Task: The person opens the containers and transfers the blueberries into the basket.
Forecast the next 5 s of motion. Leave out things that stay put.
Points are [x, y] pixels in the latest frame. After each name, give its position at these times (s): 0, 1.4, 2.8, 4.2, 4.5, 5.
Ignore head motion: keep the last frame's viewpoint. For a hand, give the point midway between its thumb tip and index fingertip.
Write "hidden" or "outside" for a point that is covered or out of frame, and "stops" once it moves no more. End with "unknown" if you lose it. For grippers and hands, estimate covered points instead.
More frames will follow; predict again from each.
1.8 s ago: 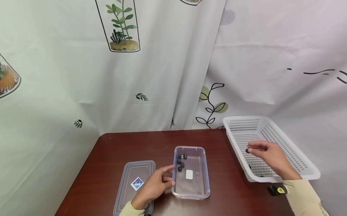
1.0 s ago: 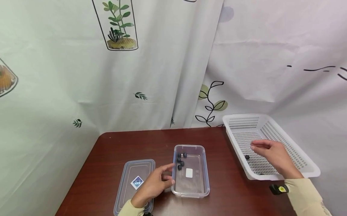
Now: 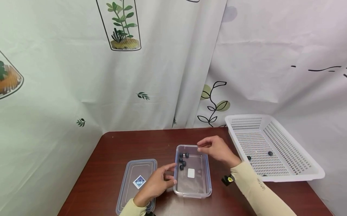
blueberry: [182, 167] [180, 170] [225, 144] hidden hidden hidden
right hand: [196, 149] [177, 173] [224, 145] [230, 145] [209, 150] [188, 159]

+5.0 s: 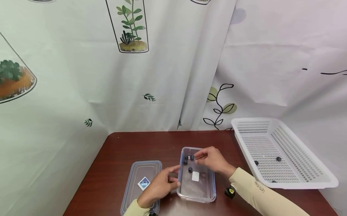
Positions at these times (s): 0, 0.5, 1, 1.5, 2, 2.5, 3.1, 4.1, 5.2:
blueberry: [190, 170] [190, 170] [190, 171] [188, 167] [207, 155] [250, 149] [264, 156] hidden [254, 158]
right hand: [193, 161] [187, 166] [187, 171] [187, 169] [206, 157] [248, 149] [265, 154] [220, 143] [189, 157]

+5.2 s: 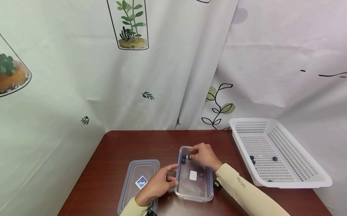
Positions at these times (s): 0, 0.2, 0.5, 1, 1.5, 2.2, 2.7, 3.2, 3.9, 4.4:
blueberry: [190, 157] [189, 157] [188, 158] [189, 157] [188, 156] [213, 143] [252, 148] hidden hidden hidden
right hand: [188, 156] [186, 157] [185, 159] [187, 160] [187, 157] [211, 143] [254, 147] [264, 151] [214, 145] [186, 154]

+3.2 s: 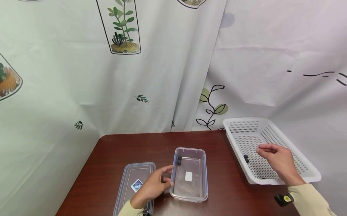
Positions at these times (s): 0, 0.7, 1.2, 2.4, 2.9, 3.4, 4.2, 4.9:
blueberry: [179, 163] [179, 163] [179, 163] [178, 165] [181, 154] [195, 143] [247, 144] [249, 159]
right hand: [257, 150] [208, 145] [181, 156] [175, 167] [177, 157] [194, 146] [248, 144] [250, 145]

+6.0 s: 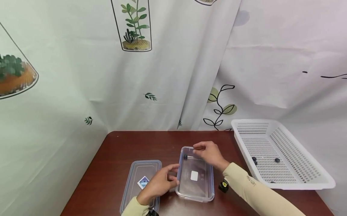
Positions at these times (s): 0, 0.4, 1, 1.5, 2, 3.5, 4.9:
blueberry: [185, 157] [185, 157] [185, 157] [185, 158] [186, 159] [190, 152] [270, 152]
right hand: [191, 151] [185, 154] [182, 157] [183, 159] [182, 161] [187, 154] [271, 152]

